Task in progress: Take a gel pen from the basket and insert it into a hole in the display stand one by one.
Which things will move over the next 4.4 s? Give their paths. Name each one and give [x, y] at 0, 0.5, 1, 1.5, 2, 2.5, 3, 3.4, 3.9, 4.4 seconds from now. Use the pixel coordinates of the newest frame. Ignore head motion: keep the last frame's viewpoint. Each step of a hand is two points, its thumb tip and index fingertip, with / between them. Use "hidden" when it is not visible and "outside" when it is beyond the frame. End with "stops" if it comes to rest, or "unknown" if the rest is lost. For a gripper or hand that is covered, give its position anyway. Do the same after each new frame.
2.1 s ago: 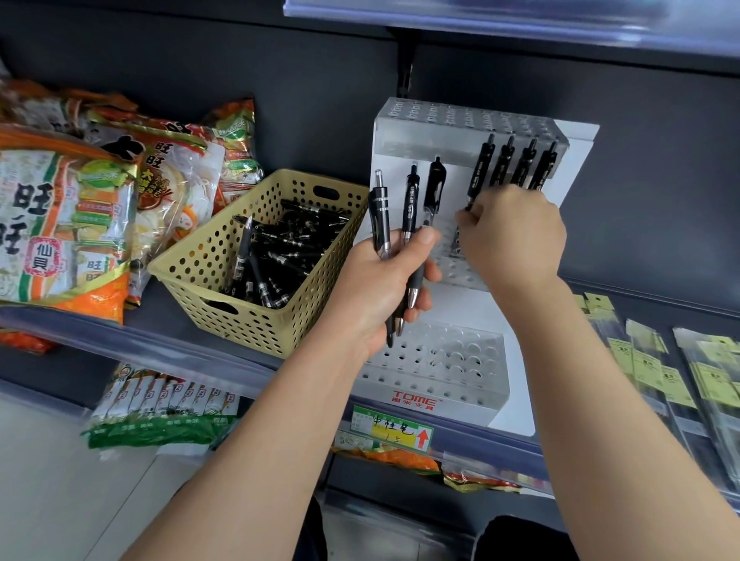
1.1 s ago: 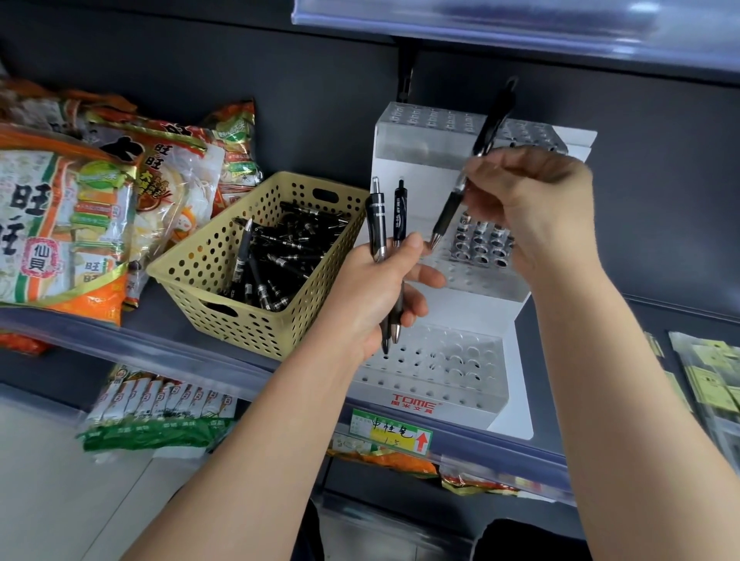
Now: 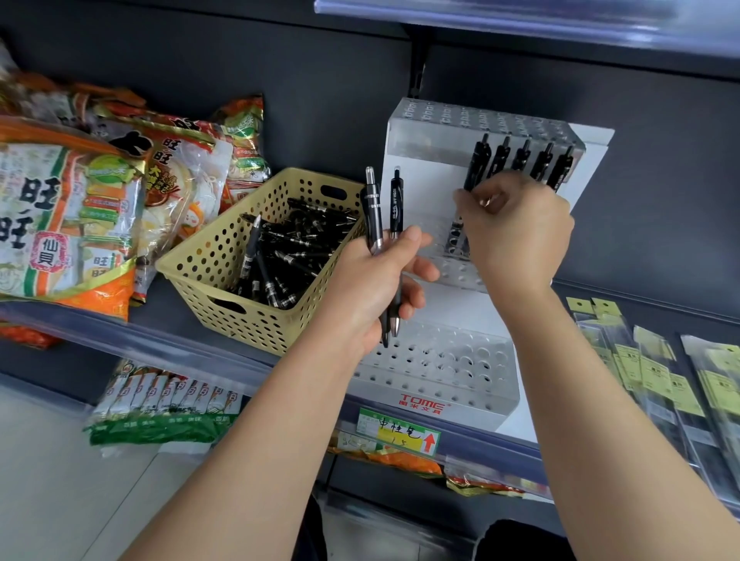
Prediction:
black gel pen: [469, 194] [475, 159] stops
black gel pen: [395, 245] [404, 246] [432, 209] [494, 138] [454, 176] [448, 181] [449, 183] [450, 189] [454, 164] [454, 164]
black gel pen: [377, 252] [384, 251] [387, 257] [380, 258] [373, 248] [377, 247] [379, 247] [390, 234] [411, 207] [455, 149]
left hand: [418, 229]/[434, 242] [426, 250]/[438, 239] [425, 232]/[441, 246] [417, 239]/[427, 247] [391, 221]/[398, 240] [388, 231]/[394, 234] [394, 227]/[400, 233] [399, 225]/[411, 204] [404, 236]/[404, 227] [388, 226]/[381, 222]
right hand: [470, 183]/[471, 192] [441, 173]/[445, 206] [440, 184]/[442, 191] [485, 142]/[492, 141] [458, 174]/[459, 179] [462, 181]/[475, 205] [461, 184]/[472, 208] [450, 203]/[456, 222] [424, 167]/[429, 180] [450, 130]/[470, 140]

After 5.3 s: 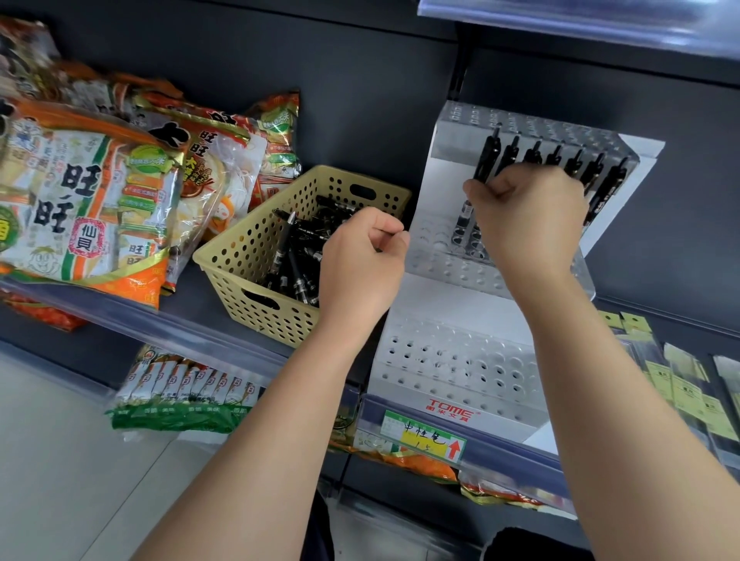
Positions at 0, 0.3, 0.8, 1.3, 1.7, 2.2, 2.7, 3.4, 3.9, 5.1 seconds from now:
black gel pen: [475, 189] [472, 189] [496, 171] stops
bunch of black gel pens: hidden hidden hidden hidden hidden [310, 247] [313, 250] [319, 165] [335, 183] [413, 188]
left hand: [403, 229]/[409, 226] [399, 231]/[404, 228] [390, 233]/[395, 229] [330, 265]/[289, 244] [316, 278]/[299, 245] [307, 261]/[327, 217] [319, 266]/[329, 231] [347, 171]/[352, 174] [332, 144]/[354, 151] [279, 101]/[329, 129]
right hand: [472, 175]/[492, 206] [472, 180]/[490, 206] [447, 197]/[468, 219] [442, 202]/[455, 223] [441, 205]/[451, 224] [441, 204]/[452, 224] [438, 204]/[450, 225] [439, 196]/[446, 221] [343, 214]/[394, 156] [458, 151]/[475, 195]

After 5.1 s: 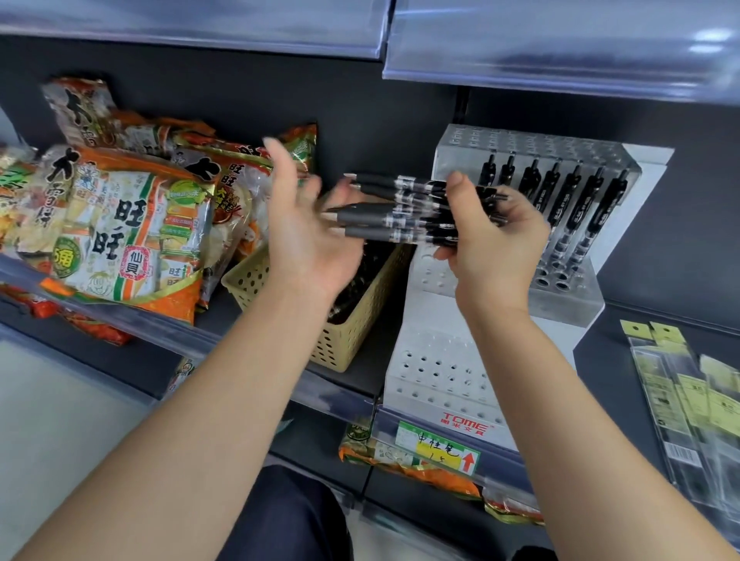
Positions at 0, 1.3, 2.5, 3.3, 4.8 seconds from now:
bunch of black gel pens: [410, 211] [389, 228] [380, 234] [379, 228] [378, 227]
black gel pen: hidden [427, 223] [481, 176] [457, 205] [449, 202]
left hand: [287, 142]/[336, 159] [422, 230]/[427, 241] [411, 227]/[409, 236] stops
right hand: [451, 174]/[468, 214] [434, 198]/[439, 201] [471, 181]/[479, 183] [462, 204]/[474, 231] [451, 193]/[458, 199]

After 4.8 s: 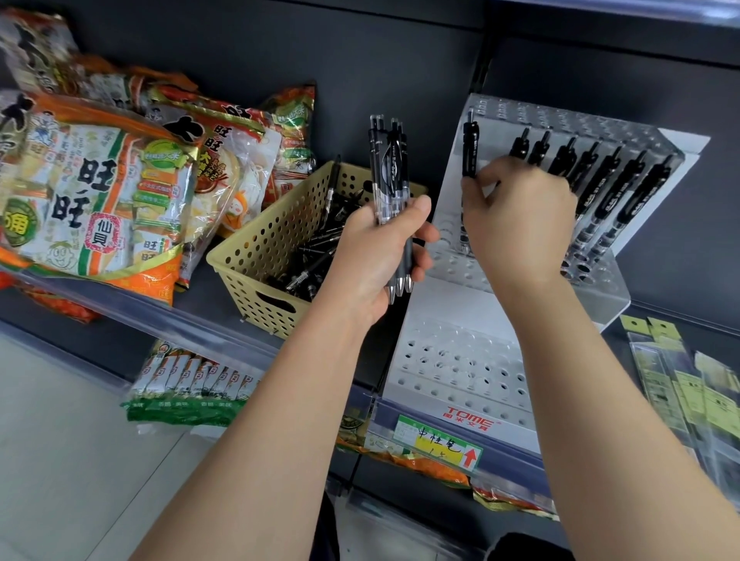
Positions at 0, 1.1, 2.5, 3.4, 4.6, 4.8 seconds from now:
bunch of black gel pens: [392, 206] [392, 207] [398, 215] [376, 215] [375, 214] [388, 213]
black gel pen: [468, 182] [481, 184] [492, 154] stops
black gel pen: hidden hidden [434, 196] [477, 148] [456, 184] [469, 152]
left hand: [429, 202]/[425, 212] [429, 202]/[425, 213] [434, 208]/[437, 222] [406, 205]/[405, 215] [407, 205]/[405, 216] [425, 213]/[420, 221]
right hand: [473, 171]/[478, 179] [488, 175]/[498, 205] [430, 184]/[443, 191] [474, 146]/[482, 144] [461, 168]/[461, 188] [436, 170]/[430, 189]

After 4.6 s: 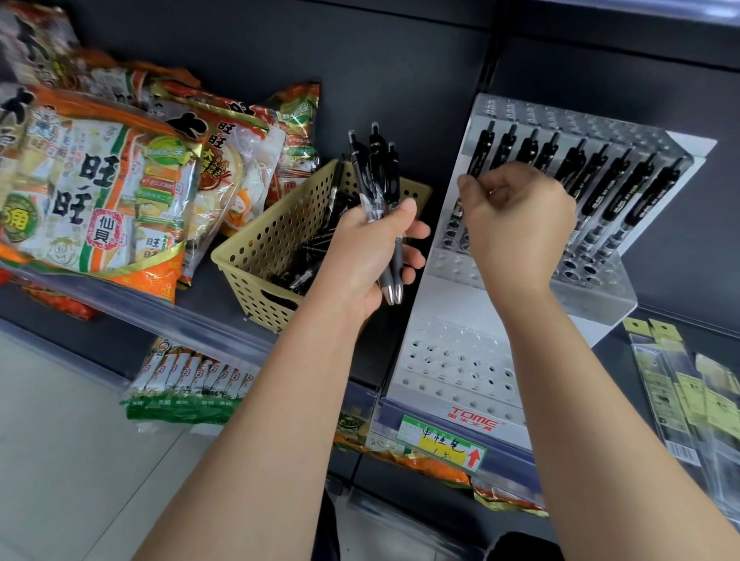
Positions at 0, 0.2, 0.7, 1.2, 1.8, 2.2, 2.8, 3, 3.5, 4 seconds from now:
bunch of black gel pens: [383, 214] [397, 213] [392, 218] [384, 219] [387, 219] [392, 216] [416, 228] [414, 227] [402, 224] [401, 224]
black gel pen: [468, 185] [484, 153] [484, 153] [484, 153] [484, 153] hidden hidden hidden hidden hidden
black gel pen: hidden [422, 191] [447, 207] [507, 142] [476, 186] [466, 188] [475, 181] stops
black gel pen: hidden hidden hidden hidden hidden hidden [462, 208] [499, 182] [516, 168] [525, 155]
left hand: [415, 205]/[413, 216] [434, 213]/[428, 222] [439, 217]/[434, 223] [411, 210]/[419, 225] [412, 210]/[424, 223] [420, 215]/[427, 218] [452, 234]/[466, 237] [451, 229]/[459, 234] [432, 215]/[445, 229] [431, 216]/[446, 228]
right hand: [470, 169]/[470, 189] [445, 171]/[439, 189] [448, 175]/[458, 180] [498, 140]/[510, 119] [471, 176]/[486, 163] [465, 186]/[467, 194] [471, 178]/[479, 184] [502, 162]/[508, 169] [509, 158]/[519, 151] [525, 149]/[540, 134]

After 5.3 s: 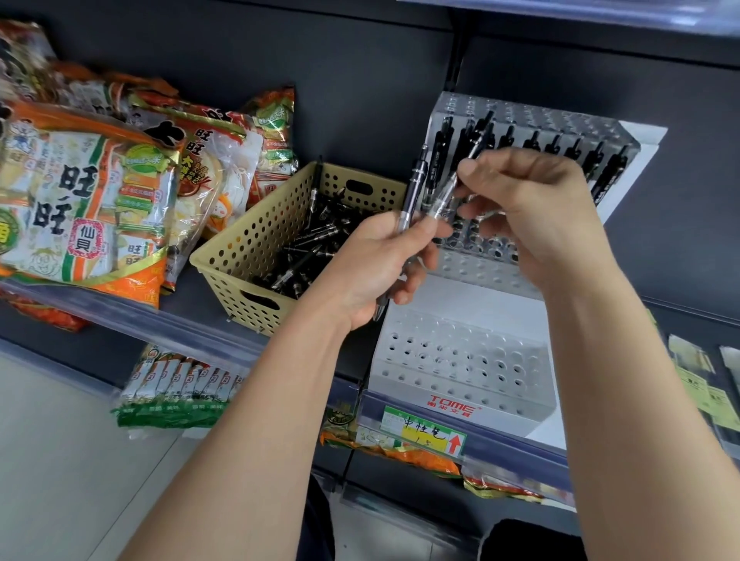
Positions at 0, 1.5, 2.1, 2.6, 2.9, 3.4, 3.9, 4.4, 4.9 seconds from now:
black gel pen: [447, 193] [472, 184] [480, 183] stops
black gel pen: [404, 228] [411, 221] [544, 181] [565, 153] [529, 176] [504, 189] [509, 167] stops
left hand: [432, 225]/[448, 237] [413, 208]/[418, 226] [465, 210]/[474, 223] [412, 207]/[417, 224] [398, 216]/[402, 229] [399, 217]/[405, 229] [374, 215]/[381, 226] [320, 274]/[301, 272] [317, 294]/[303, 277]
right hand: [459, 163]/[463, 170] [467, 171]/[484, 186] [519, 162]/[548, 165] [534, 132]/[564, 141] [500, 156]/[522, 165] [484, 184]/[500, 198] [416, 189]/[424, 199] [349, 272]/[344, 284] [347, 269]/[349, 283]

